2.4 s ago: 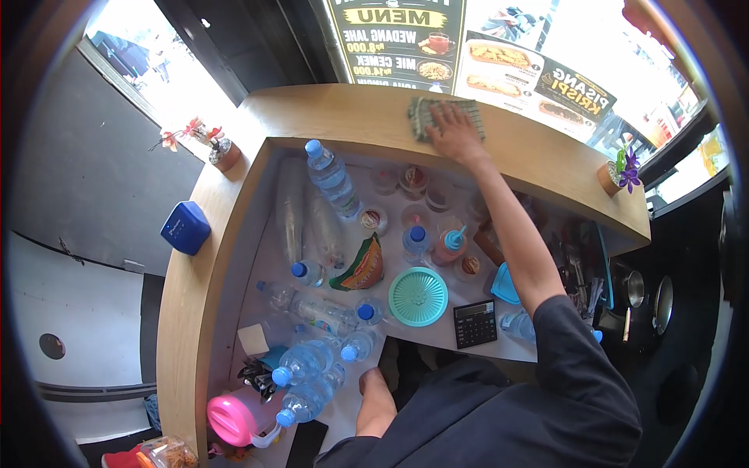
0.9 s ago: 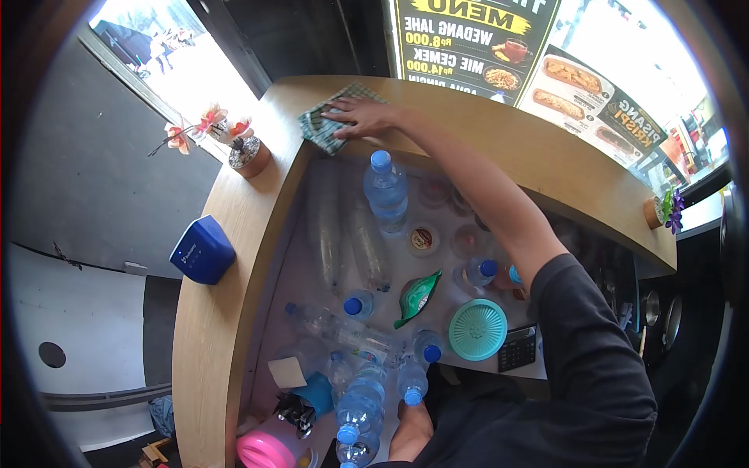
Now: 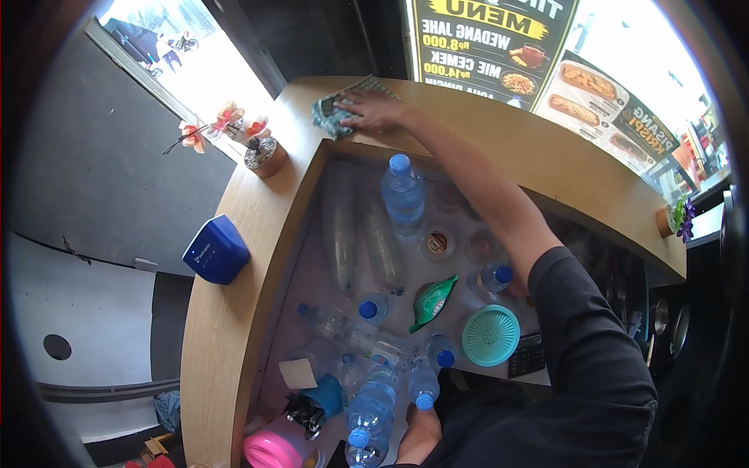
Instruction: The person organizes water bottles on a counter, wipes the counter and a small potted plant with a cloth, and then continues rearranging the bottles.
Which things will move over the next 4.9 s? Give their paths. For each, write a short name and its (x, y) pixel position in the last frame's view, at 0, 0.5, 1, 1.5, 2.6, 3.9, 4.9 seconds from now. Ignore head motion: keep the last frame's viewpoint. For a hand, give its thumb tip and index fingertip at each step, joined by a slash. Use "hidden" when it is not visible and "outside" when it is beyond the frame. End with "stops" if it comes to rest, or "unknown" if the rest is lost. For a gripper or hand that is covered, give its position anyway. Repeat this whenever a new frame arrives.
green checkered cloth: (349, 108) (479, 117) (541, 141) (623, 174) (632, 209) (642, 212) (652, 250)
left hand: (410, 389)/(418, 389) (409, 387)/(417, 387) (407, 384)/(415, 384) (409, 384)/(417, 385) (439, 402)/(436, 402) (457, 405)/(456, 410) (673, 241)/(672, 209)
right hand: (340, 128)/(332, 105) (463, 121)/(471, 99) (528, 151)/(530, 125) (611, 170)/(618, 156) (624, 219)/(625, 194) (626, 222)/(637, 193) (644, 259)/(646, 238)

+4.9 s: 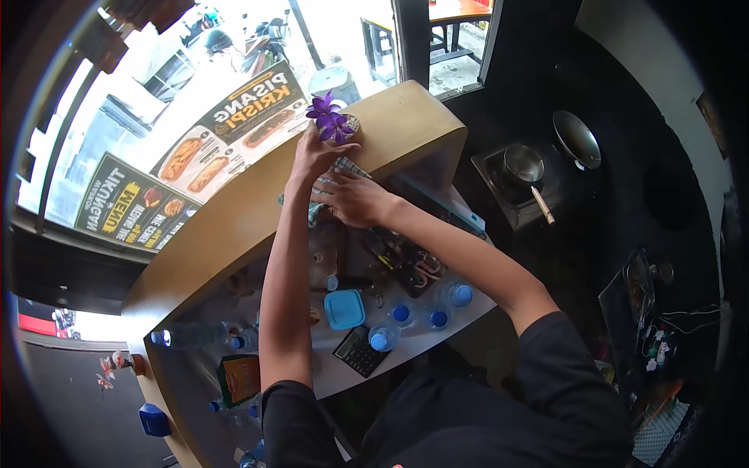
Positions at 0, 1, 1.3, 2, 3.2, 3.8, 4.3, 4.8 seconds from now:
green checkered cloth: (334, 190) (335, 149) (404, 99) (413, 118) (385, 116) (408, 104) (372, 183) (389, 200)
small potted plant with purple flowers: (336, 124) (275, 241) (268, 221) (281, 195) (285, 199) (273, 203) (333, 217) (354, 246)
left hand: (355, 144)/(330, 120) (309, 242)/(278, 238) (298, 222)/(264, 218) (308, 200)/(281, 192) (314, 207)/(275, 192) (304, 210)/(285, 204) (372, 229)/(350, 213) (365, 269)/(359, 235)
right hand: (326, 212)/(308, 195) (343, 171)/(324, 147) (397, 117)/(395, 95) (417, 134)/(402, 113) (393, 134)/(373, 113) (399, 111)/(408, 100) (395, 211)/(375, 184) (411, 230)/(388, 218)

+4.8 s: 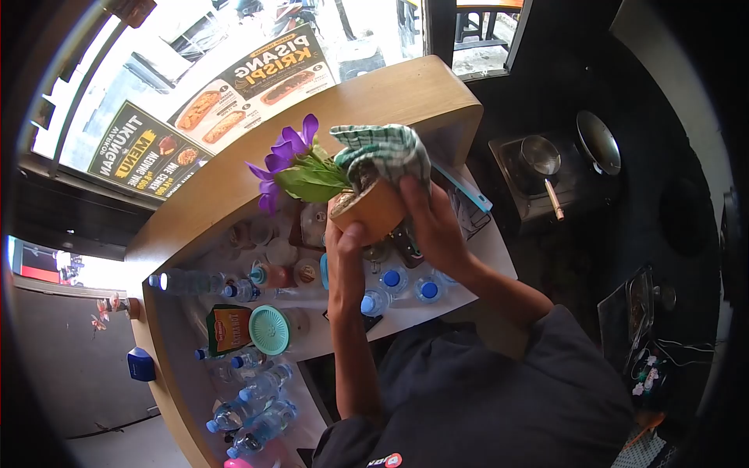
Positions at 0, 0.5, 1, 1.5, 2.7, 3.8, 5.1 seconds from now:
green checkered cloth: (384, 152) (363, 180) (397, 159) (377, 174) (368, 165) (483, 199) (301, 141)
small potted plant with purple flowers: (345, 193) (326, 194) (344, 193) (335, 209) (327, 201) (386, 75) (406, 70)
left hand: (350, 214)/(354, 187) (360, 211)/(352, 192) (346, 227)/(325, 190) (366, 244)/(312, 206) (363, 221)/(316, 193) (416, 93)/(372, 85) (340, 342)/(344, 340)
right hand: (401, 182)/(382, 172) (381, 212)/(370, 160) (398, 199)/(384, 185) (394, 191)/(367, 189) (376, 182)/(357, 182) (512, 182)/(490, 176) (298, 167)/(285, 143)

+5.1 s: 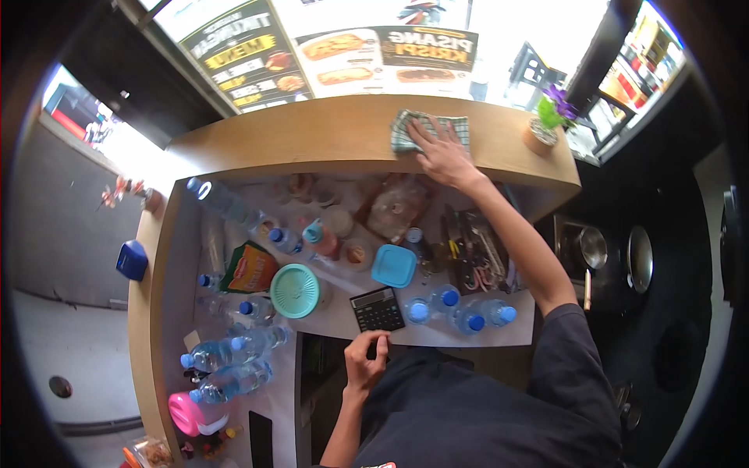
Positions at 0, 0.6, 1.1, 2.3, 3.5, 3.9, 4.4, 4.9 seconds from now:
green checkered cloth: (428, 133) (327, 135) (287, 107) (179, 150) (256, 143) (261, 180) (366, 352) (515, 344)
left hand: (383, 338)/(386, 337) (317, 361)/(322, 360) (301, 409)/(306, 397) (315, 420)/(319, 410) (317, 393)/(322, 402) (314, 395)/(314, 405) (306, 369)/(318, 365) (328, 362)/(339, 359)
right hand: (414, 155)/(412, 126) (348, 153)/(331, 130) (295, 121)/(294, 101) (190, 157)/(184, 147) (267, 153)/(271, 127) (299, 177)/(300, 168) (383, 349)/(383, 331) (516, 340)/(519, 329)

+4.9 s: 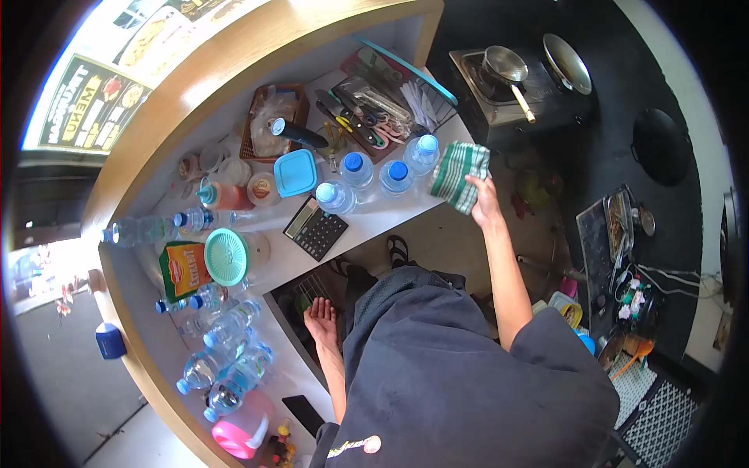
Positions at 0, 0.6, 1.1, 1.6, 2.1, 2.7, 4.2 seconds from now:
water bottle with light blue cap: (335, 197) (335, 197) (335, 197) (333, 193) (334, 192) (299, 221) (127, 87)
water bottle with light blue cap: (421, 153) (421, 153) (421, 153) (421, 153) (422, 153) (434, 141) (131, 50)
left hand: (306, 307)/(316, 297) (341, 256)/(348, 253) (357, 207)/(313, 195) (354, 200)/(321, 187) (352, 199)/(322, 186) (319, 219)/(288, 218) (137, 76)/(121, 83)
right hand: (466, 176)/(464, 164) (465, 171)/(488, 163) (419, 206)/(422, 196) (384, 192)/(405, 157) (419, 172)/(438, 138) (419, 152)/(440, 129) (141, 62)/(144, 39)

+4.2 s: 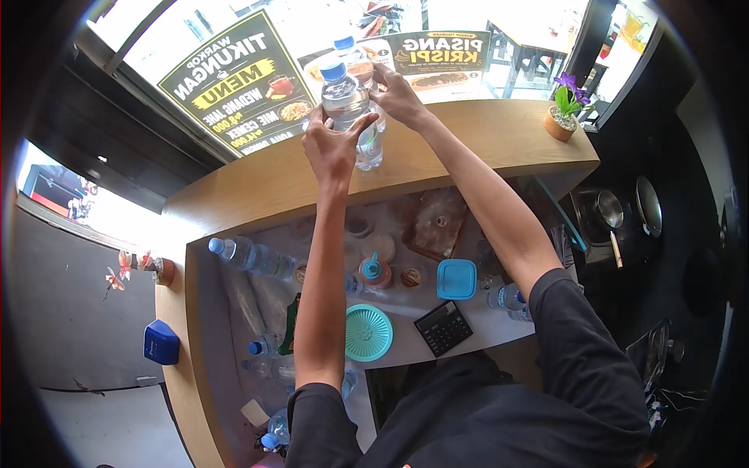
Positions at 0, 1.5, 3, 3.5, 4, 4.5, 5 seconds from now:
water bottle with light blue cap: (359, 70) (351, 67) (343, 76) stops
water bottle with dark blue cap: (506, 297) (506, 297) (508, 296) (509, 309) (470, 306) (274, 129) (294, 96)
water bottle with dark blue cap: (522, 311) (522, 311) (530, 306) (531, 307) (507, 267) (341, 151) (325, 134)
left hand: (377, 115)/(339, 102) (388, 159)/(355, 129) (522, 311)/(506, 283) (523, 321)/(509, 300) (510, 330)/(470, 302) (298, 128)/(271, 128) (305, 109)/(295, 98)
right hand: (357, 91)/(363, 64) (372, 107)/(365, 79) (528, 326)/(547, 300) (528, 324)/(544, 301) (512, 318)/(531, 268) (325, 185)/(358, 133) (308, 156)/(345, 119)

